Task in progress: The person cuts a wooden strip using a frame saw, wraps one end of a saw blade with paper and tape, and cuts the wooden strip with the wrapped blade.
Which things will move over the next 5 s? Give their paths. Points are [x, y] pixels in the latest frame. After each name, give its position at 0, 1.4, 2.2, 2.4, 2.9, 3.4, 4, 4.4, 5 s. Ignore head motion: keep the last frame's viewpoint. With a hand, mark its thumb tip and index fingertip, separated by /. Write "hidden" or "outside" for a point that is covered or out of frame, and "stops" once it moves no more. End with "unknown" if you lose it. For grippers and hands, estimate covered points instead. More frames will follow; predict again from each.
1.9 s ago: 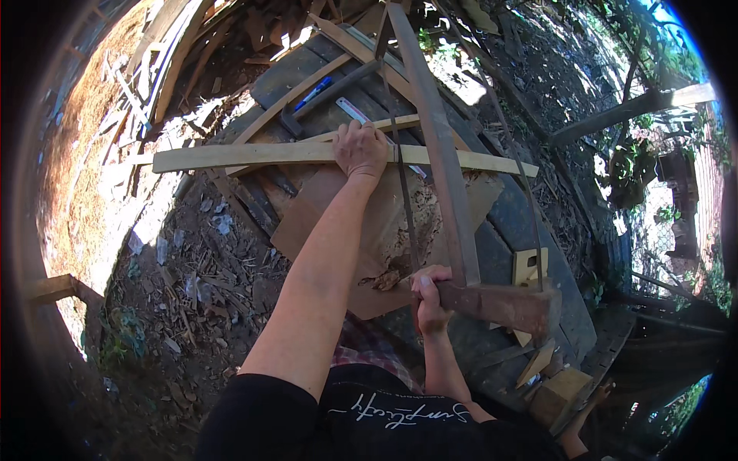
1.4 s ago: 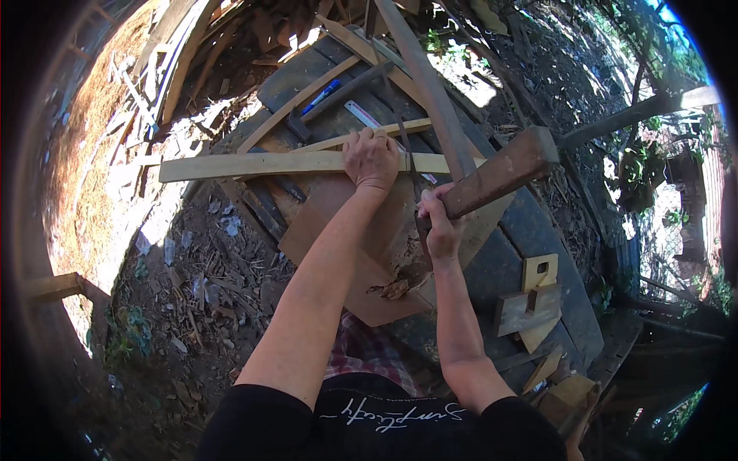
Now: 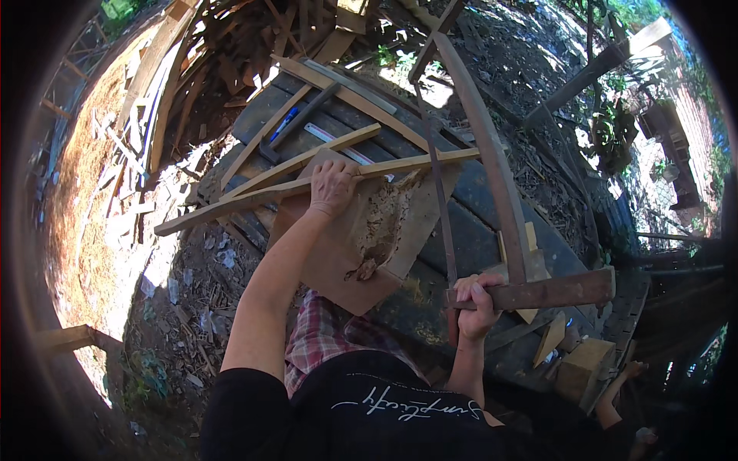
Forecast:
long pale wooden strip: [323, 180] [309, 162] [332, 183] [328, 169] [332, 166] [336, 163] [337, 160] [334, 157] [333, 169]
wooden frame saw: [490, 156] [670, 254] [433, 159] [388, 138] [378, 133] [371, 142] [380, 162] [369, 172] [375, 138]
left hand: [360, 179]/[356, 167] [309, 159]/[301, 160] [292, 182]/[283, 187] [296, 166]/[287, 169] [306, 157]/[300, 161] [318, 148]/[312, 156] [314, 149]/[312, 154] [311, 147]/[309, 151] [322, 153]/[321, 155]
right hand: [476, 286]/[480, 286] [579, 346]/[580, 341] [437, 278]/[443, 276] [405, 250]/[410, 253] [392, 237]/[397, 239] [384, 248]/[389, 247] [389, 258]/[393, 260] [384, 258]/[389, 263] [363, 229]/[366, 231]

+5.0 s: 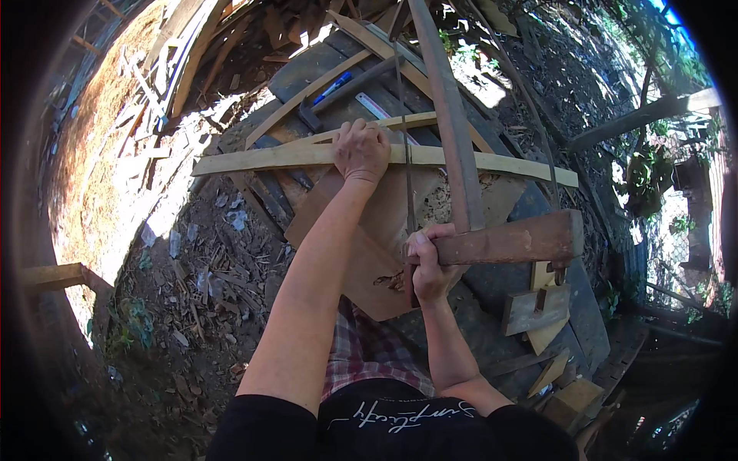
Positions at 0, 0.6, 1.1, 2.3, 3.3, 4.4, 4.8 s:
long pale wooden strip: [386, 153] [387, 144] [384, 136] [374, 150] [398, 151] [364, 177] [368, 183]
wooden frame saw: [454, 133] [455, 152] [445, 136] [462, 125] [459, 148] [628, 279] [596, 291]
left hand: [376, 132]/[375, 134] [376, 125]/[372, 128] [373, 121]/[370, 122] [388, 127]/[385, 128] [389, 130]/[385, 130] [328, 162]/[322, 171] [297, 386]/[284, 360]
right hand: [417, 237]/[420, 240] [437, 273]/[440, 277] [431, 254]/[433, 261] [438, 238]/[445, 242] [438, 259]/[441, 266] [546, 392]/[549, 389] [546, 370]/[545, 366]

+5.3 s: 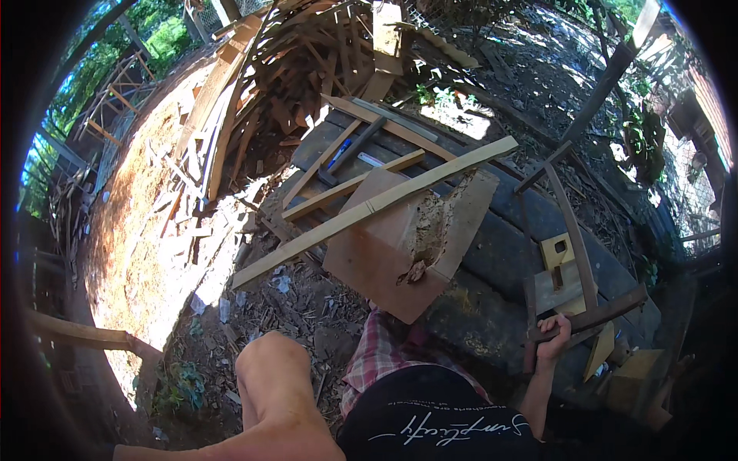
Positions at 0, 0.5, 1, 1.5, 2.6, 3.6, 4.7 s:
long pale wooden strip: [375, 205] [375, 205] [375, 205] [374, 208] [393, 202] [377, 209] [361, 194]
wooden frame saw: [574, 236] [570, 223] [574, 188] [561, 165] [561, 222] [541, 241] [536, 237]
right hand: [563, 315]/[557, 323] [579, 306]/[579, 306] [612, 261]/[615, 267] [598, 218]/[602, 226] [539, 286]/[535, 294] [510, 318]/[508, 322] [554, 351]/[554, 354]

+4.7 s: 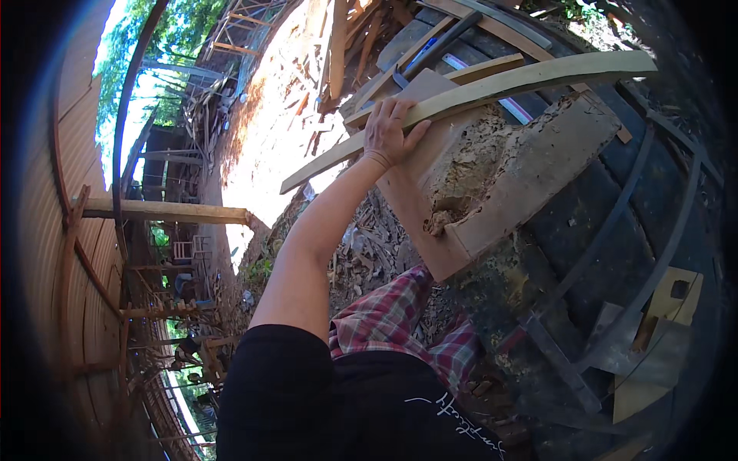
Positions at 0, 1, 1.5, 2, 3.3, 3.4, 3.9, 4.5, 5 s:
long pale wooden strip: [432, 107] [458, 96] [460, 95] [438, 137] stops
thin metal saw blade: hidden outside [609, 457] [476, 145] [468, 76] [465, 83] [436, 86] [415, 111] [421, 117]
white paper wrap: hidden outside outside [469, 254] [479, 199] [479, 200] [438, 207] [419, 231] [431, 231]
left hand: [427, 123]/[413, 105] [422, 123]/[409, 103] [423, 122]/[413, 100] [478, 190]/[495, 205] [478, 185]/[487, 184] [472, 194]/[484, 193] [444, 191]/[452, 183] [422, 160]/[434, 173] [423, 191]/[440, 174]
right hand: [603, 409]/[601, 411] outside outside [482, 248]/[476, 241] [469, 196]/[480, 184] [473, 196]/[478, 183] [427, 199]/[436, 182] [417, 210]/[418, 215] [423, 212]/[425, 222]

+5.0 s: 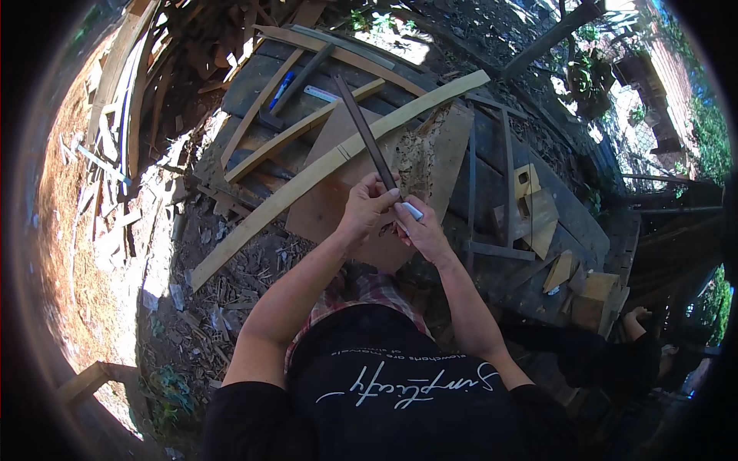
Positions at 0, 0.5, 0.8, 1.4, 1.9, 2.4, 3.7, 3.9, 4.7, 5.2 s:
thin metal saw blade: [369, 141] [418, 161] [427, 153] [364, 129] [230, 145] [164, 122] [318, 81] [344, 80] [408, 135] [347, 150]
white paper wrap: [411, 212] [437, 231] [453, 216] [411, 161] hidden hidden [361, 109] [385, 115] [444, 196] [395, 207]
left hand: [398, 189]/[398, 176] [384, 238]/[380, 238] [482, 265]/[469, 266] [590, 319]/[582, 307] [582, 309]/[567, 324] [578, 273]/[576, 292] [541, 239]/[590, 285] [528, 217]/[563, 232] [469, 299]/[468, 298] [337, 167]/[323, 151]
right hand: [400, 203]/[398, 211] [428, 221]/[432, 234] [445, 208]/[450, 218] [402, 167]/[406, 164] [281, 167]/[288, 162] [211, 131]/[216, 122] [354, 127]/[352, 120] [380, 131]/[375, 125] [436, 189]/[439, 196] [388, 201]/[395, 204]

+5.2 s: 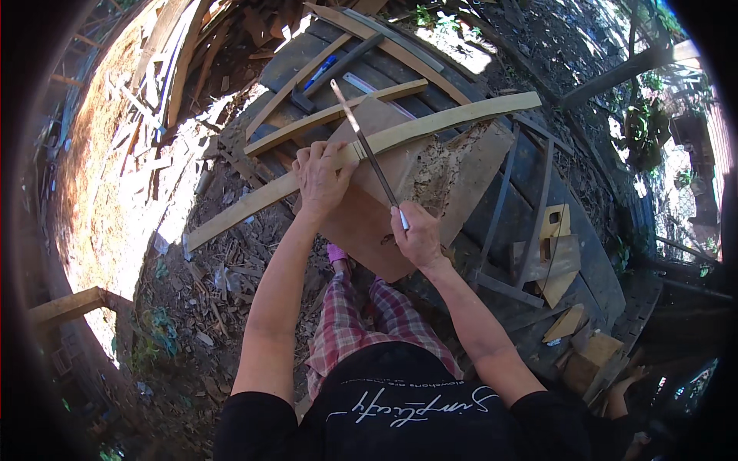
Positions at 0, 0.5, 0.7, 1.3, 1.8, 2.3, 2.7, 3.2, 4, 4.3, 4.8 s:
long pale wooden strip: [357, 150] [355, 150] [353, 152] [350, 157] [349, 156] [344, 158] [345, 158] [355, 164] [355, 162] [355, 160] [344, 166]
thin metal saw blade: [366, 148] [356, 147] [353, 142] [357, 141] [352, 132] [346, 125] [349, 129] [358, 132] [356, 137] [356, 137] [346, 126]
white paper wrap: [402, 219] [390, 213] [383, 206] [385, 209] [380, 200] [376, 187] [376, 192] [383, 195] [416, 209] [375, 171] [390, 174]
left hand: [352, 164]/[342, 144] [354, 160]/[342, 146] [354, 161]/[342, 147] [355, 161]/[346, 148] [357, 162]/[348, 148] [356, 162]/[349, 148] [357, 162]/[349, 148] [362, 170]/[355, 154] stops
right hand: [396, 211]/[403, 216] [384, 205]/[391, 210] [379, 198]/[387, 203] [376, 193]/[385, 197] [375, 192]/[384, 195] [376, 192]/[386, 195] [376, 189]/[386, 192] [377, 188]/[386, 190] [402, 200]/[422, 202] [367, 167]/[388, 166] [380, 172]/[401, 163]

